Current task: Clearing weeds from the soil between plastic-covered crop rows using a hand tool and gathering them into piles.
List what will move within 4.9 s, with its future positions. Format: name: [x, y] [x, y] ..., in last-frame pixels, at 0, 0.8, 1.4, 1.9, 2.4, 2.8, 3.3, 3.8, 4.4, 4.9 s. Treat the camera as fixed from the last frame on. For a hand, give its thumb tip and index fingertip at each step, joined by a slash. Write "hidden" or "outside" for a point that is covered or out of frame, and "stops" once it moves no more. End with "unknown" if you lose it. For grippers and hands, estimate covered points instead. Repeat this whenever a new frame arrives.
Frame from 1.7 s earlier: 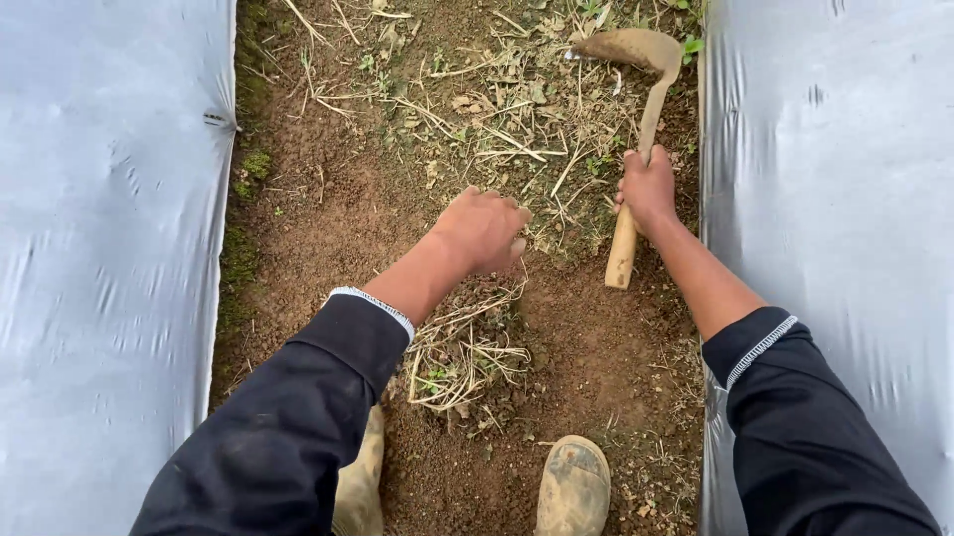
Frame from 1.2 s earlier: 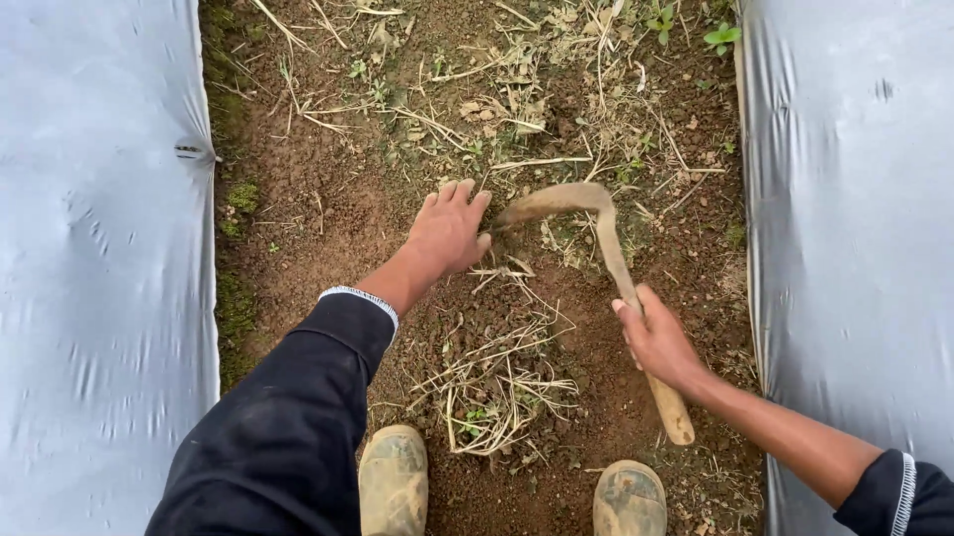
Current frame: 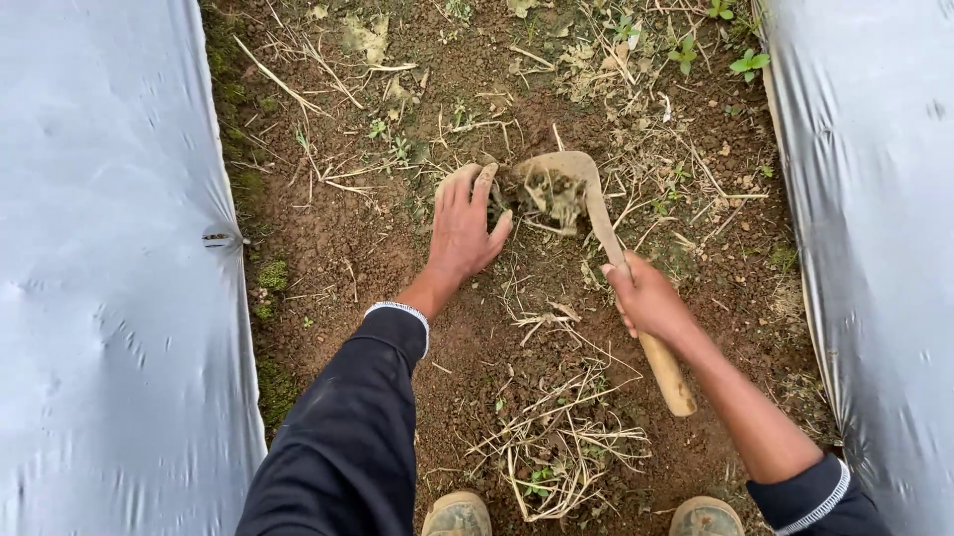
curved sickle with wooden handle: [605, 234] [636, 311] [717, 198] [737, 206] [719, 246] [647, 324] [705, 280] [728, 281] [687, 301] [725, 306]
left hand: [507, 211]/[491, 169] [555, 244]/[537, 207] [593, 283]/[589, 244] [574, 271]/[559, 231] [577, 273]/[559, 231] [584, 262]/[572, 210] [592, 278]/[580, 233] [596, 286]/[588, 240] [602, 283]/[591, 238] [608, 326]/[613, 276]
right hand: [615, 275]/[609, 271] [649, 362]/[647, 363] [693, 234]/[682, 240] [712, 243]/[697, 245] [688, 289]/[680, 290] [641, 361]/[633, 369] [677, 315]/[669, 316] [697, 313]/[690, 311] [662, 330]/[651, 331] [697, 341]/[687, 333]

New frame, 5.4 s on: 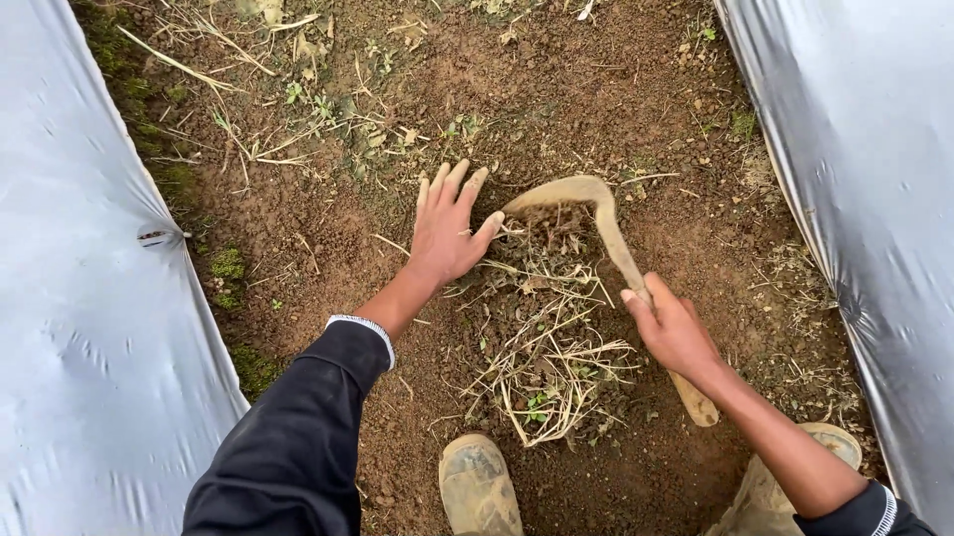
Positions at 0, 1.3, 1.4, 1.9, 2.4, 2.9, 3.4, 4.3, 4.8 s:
curved sickle with wooden handle: [622, 256] [575, 184] [582, 152] [561, 174] [579, 228] [634, 220] [644, 191] [623, 264] [711, 178]
left hand: [500, 214]/[485, 170] [440, 254]/[424, 230] [443, 256]/[426, 232] [434, 241]/[423, 218] [426, 236]/[411, 211] [420, 203]/[410, 186] [489, 242]/[488, 240] [514, 218]/[494, 178] [562, 268]/[560, 221]
right hand: [633, 305]/[628, 307] [590, 228]/[597, 240] [590, 195]/[586, 204] [573, 208]/[570, 206] [600, 263]/[599, 268] [643, 267]/[653, 280] [644, 238]/[643, 250] [641, 306]/[643, 310] [695, 219]/[684, 214]

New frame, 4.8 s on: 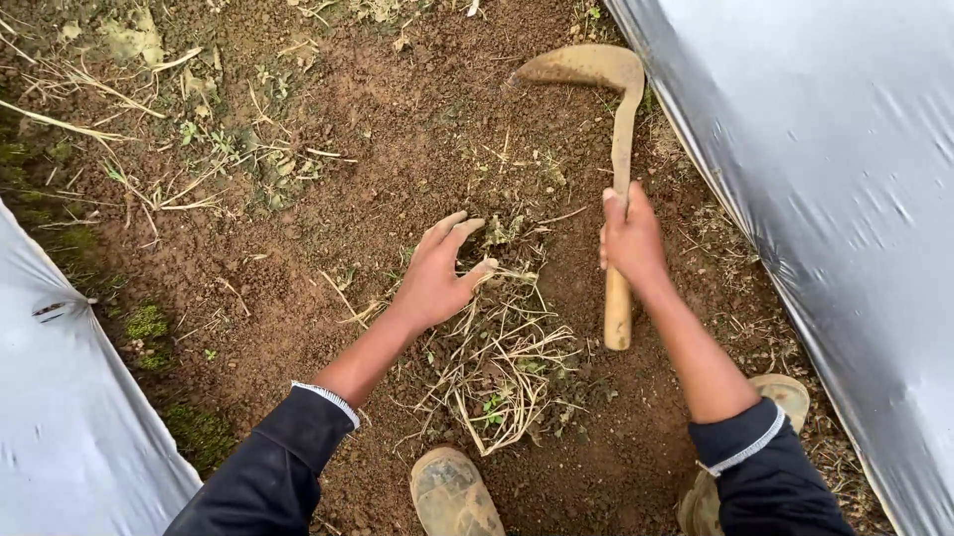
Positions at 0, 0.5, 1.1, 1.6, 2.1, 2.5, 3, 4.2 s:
curved sickle with wooden handle: [622, 156] [621, 219] [606, 270] [619, 261] [532, 285] [571, 199] [577, 220] [523, 188]
pile of dry stalks and weeds: [499, 357] [499, 357] [499, 357] [499, 357] [499, 357] [499, 357] [491, 327] [425, 247]
left hand: [491, 270]/[483, 223] [523, 222]/[512, 200] [656, 111]/[629, 102] [499, 145]/[491, 149] [427, 211]/[416, 205] [494, 304]/[477, 241] [517, 439]/[551, 410] [498, 447]/[530, 401]
right hand: [613, 199]/[605, 195] [608, 255]/[595, 254] [591, 305]/[591, 285] [602, 296]/[591, 292] [539, 320]/[530, 325] [572, 248]/[566, 246] [582, 260]/[574, 252] [530, 215]/[529, 229]

